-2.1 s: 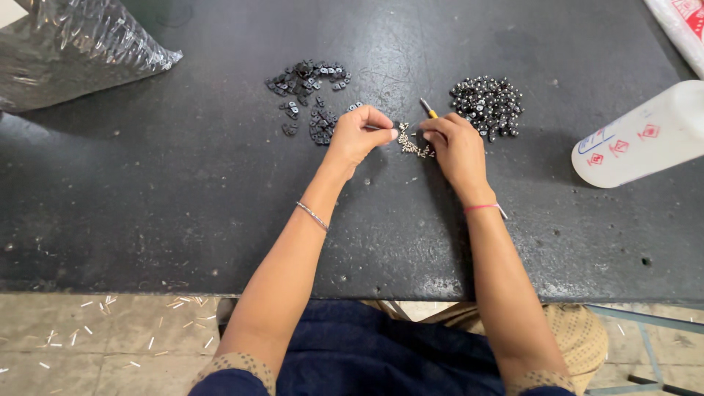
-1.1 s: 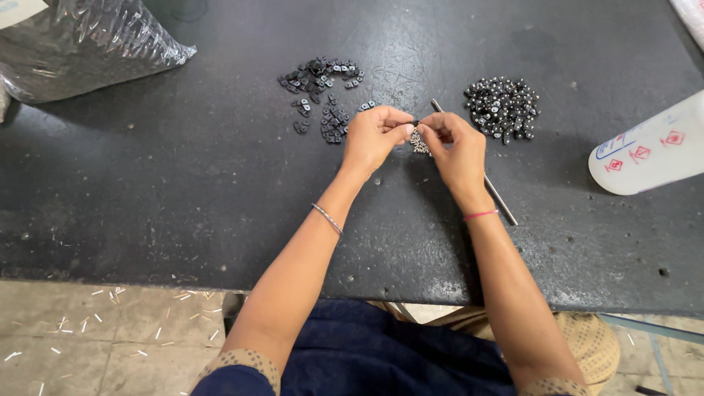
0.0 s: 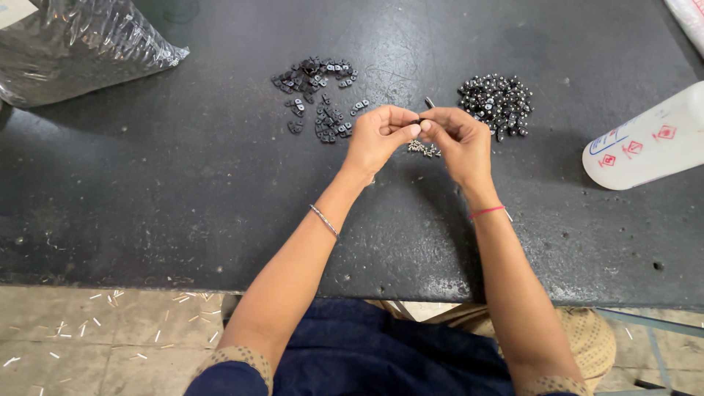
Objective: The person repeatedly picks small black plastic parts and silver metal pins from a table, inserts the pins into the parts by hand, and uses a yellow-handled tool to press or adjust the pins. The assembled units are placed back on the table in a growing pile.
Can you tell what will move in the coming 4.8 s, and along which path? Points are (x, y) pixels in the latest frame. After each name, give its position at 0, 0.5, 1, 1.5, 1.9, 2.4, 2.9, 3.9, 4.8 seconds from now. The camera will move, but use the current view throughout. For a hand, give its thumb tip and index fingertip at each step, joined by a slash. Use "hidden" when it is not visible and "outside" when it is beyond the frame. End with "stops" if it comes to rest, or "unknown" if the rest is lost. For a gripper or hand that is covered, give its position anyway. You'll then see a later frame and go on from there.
small black plastic part: (419, 122) (395, 105) (385, 97) (393, 100) (387, 103) (377, 103) (374, 100) (399, 114) (397, 114)
tiny silver metal pin: hidden hidden hidden hidden hidden hidden (411, 131) (401, 116) (400, 116)
left hand: (414, 128)/(414, 121) (390, 107)/(390, 101) (380, 99)/(384, 93) (392, 108)/(394, 101) (388, 108)/(387, 104) (380, 107)/(378, 106) (376, 105)/(375, 104) (397, 120)/(393, 114) (394, 121)/(393, 117)
right hand: (425, 123)/(423, 117) (436, 162)/(437, 140) (420, 133)/(423, 120) (416, 128)/(414, 116) (415, 124)/(415, 121) (425, 123)/(423, 116) (414, 136)/(415, 124) (406, 117)/(409, 115) (402, 119)/(402, 113)

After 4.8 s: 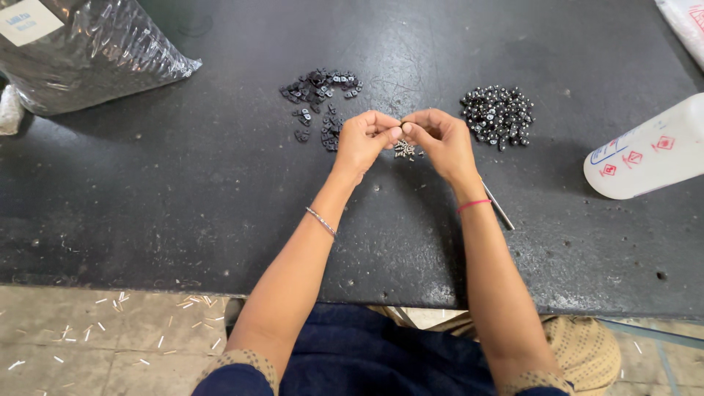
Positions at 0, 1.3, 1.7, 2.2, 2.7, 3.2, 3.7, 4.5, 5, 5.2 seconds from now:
small black plastic part: hidden (368, 113) (381, 117) (397, 121) (403, 121) (408, 123) (399, 115) (406, 120) (410, 124) (411, 124)
tiny silver metal pin: hidden hidden hidden (415, 137) (406, 124) (410, 124) hidden hidden hidden hidden
left hand: (398, 131)/(397, 126) (357, 109)/(353, 100) (372, 118)/(373, 114) (394, 125)/(396, 115) (400, 128)/(397, 121) (403, 128)/(403, 122) (399, 121)/(396, 116) (402, 127)/(401, 120) (406, 130)/(406, 124) (407, 131)/(406, 125)
right hand: (406, 128)/(406, 123) (503, 99)/(504, 96) (426, 139)/(427, 129) (417, 137)/(420, 133) (411, 124)/(414, 121) (412, 124)/(411, 118) (426, 141)/(426, 130) (413, 127)/(415, 122) (416, 126)/(419, 124) (416, 128)/(415, 117)

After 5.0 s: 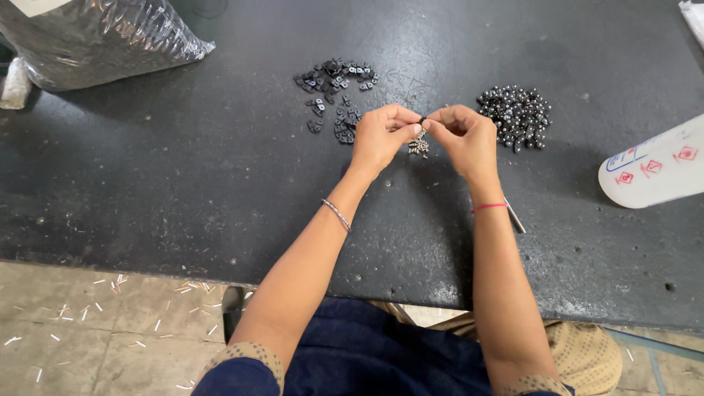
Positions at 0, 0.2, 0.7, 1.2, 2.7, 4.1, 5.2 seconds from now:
small black plastic part: (422, 120) (424, 120) (467, 107) hidden hidden hidden hidden
small black plastic part: hidden hidden hidden hidden (411, 114) (427, 116) (413, 106)
tiny silver metal pin: hidden hidden hidden hidden (416, 120) (430, 117) hidden
left hand: (418, 126)/(419, 120) (419, 127)/(418, 121) (389, 105)/(387, 95) (363, 105)/(360, 100) (406, 119)/(404, 108) (425, 123)/(424, 115) (411, 114)/(408, 109)
right hand: (429, 122)/(432, 120) (429, 124)/(428, 113) (476, 107)/(478, 100) (485, 104)/(485, 98) (421, 120)/(426, 117) (432, 116)/(433, 111) (433, 113)/(436, 111)

